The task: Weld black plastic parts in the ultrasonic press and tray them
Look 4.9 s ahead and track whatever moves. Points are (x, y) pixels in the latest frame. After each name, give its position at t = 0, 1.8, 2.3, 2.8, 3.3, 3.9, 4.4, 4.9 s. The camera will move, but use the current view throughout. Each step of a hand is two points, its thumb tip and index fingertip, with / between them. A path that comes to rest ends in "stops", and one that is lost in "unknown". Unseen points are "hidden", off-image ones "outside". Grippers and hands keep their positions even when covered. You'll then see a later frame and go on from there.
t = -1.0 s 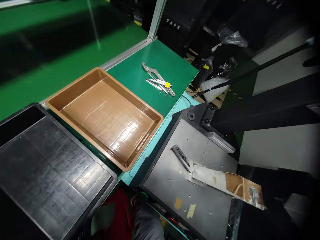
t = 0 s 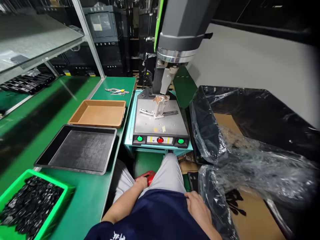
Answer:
long black plastic stem: hidden hidden hidden hidden (158, 128) (155, 146) (155, 147) (153, 150)
left hand: (152, 189)/(150, 187) (138, 171)/(138, 171) (137, 165)/(141, 161) (113, 159)/(114, 154) (114, 147)/(110, 138) (154, 143)/(152, 137) (98, 164)/(97, 157) (61, 198)/(58, 193)

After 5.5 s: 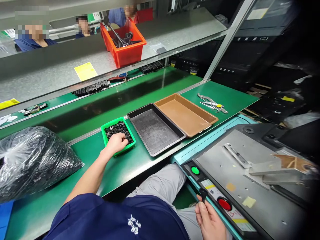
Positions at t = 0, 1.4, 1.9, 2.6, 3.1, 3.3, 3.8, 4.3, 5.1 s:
long black plastic stem: (203, 199) (207, 192) (213, 195) (246, 201) (279, 173) (291, 171) (289, 162) (289, 162) (306, 165)
small black plastic cap: (124, 139) (207, 183) (213, 188) (253, 198) (297, 166) (314, 167) (314, 158) (314, 159) outside
left hand: (128, 141)/(128, 144) (215, 186)/(216, 182) (222, 195)/(224, 191) (271, 217)/(272, 204) outside outside outside outside outside
right hand: (199, 199)/(195, 195) (220, 203)/(211, 193) (233, 210)/(227, 202) (274, 223)/(266, 210) (305, 214)/(314, 207) (287, 227)/(280, 215) (267, 237)/(257, 223) outside/(255, 232) unknown

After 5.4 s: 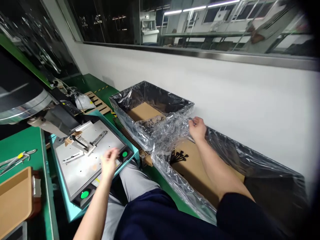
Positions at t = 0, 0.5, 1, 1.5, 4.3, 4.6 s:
clear plastic film sheet: (171, 130) (162, 132) (120, 158) (93, 173) hidden (85, 152)
left hand: (114, 151)/(113, 151) (144, 140)/(142, 142) (70, 204)/(79, 158) (36, 215)/(66, 161) unknown
right hand: (188, 121)/(192, 119) (181, 107)/(182, 111) (150, 140)/(149, 138) (98, 124)/(99, 122) (114, 136)/(118, 132) (110, 153)/(113, 148)

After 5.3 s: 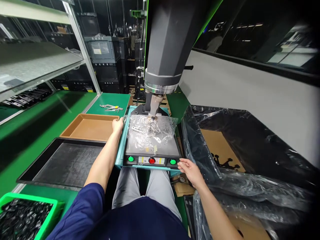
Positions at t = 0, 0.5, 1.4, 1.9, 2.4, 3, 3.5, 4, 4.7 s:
clear plastic film sheet: (151, 131) (150, 132) (150, 132) (150, 132) (151, 133) (156, 132) (148, 162) (149, 171) (144, 166)
left hand: (124, 117)/(121, 118) (130, 165)/(124, 158) (127, 160)/(123, 155) (129, 145)/(125, 141) (134, 135)/(131, 137) (131, 142)/(129, 141) (116, 171)/(113, 173) (119, 180)/(113, 171) (127, 173)/(127, 168)
right hand: (178, 162)/(179, 160) (175, 163)/(182, 165) (176, 168)/(179, 168) (171, 156)/(172, 156) (171, 130)/(166, 132) (181, 123)/(185, 125) (181, 175)/(186, 172) (175, 181)/(179, 179) (152, 119)/(153, 118)

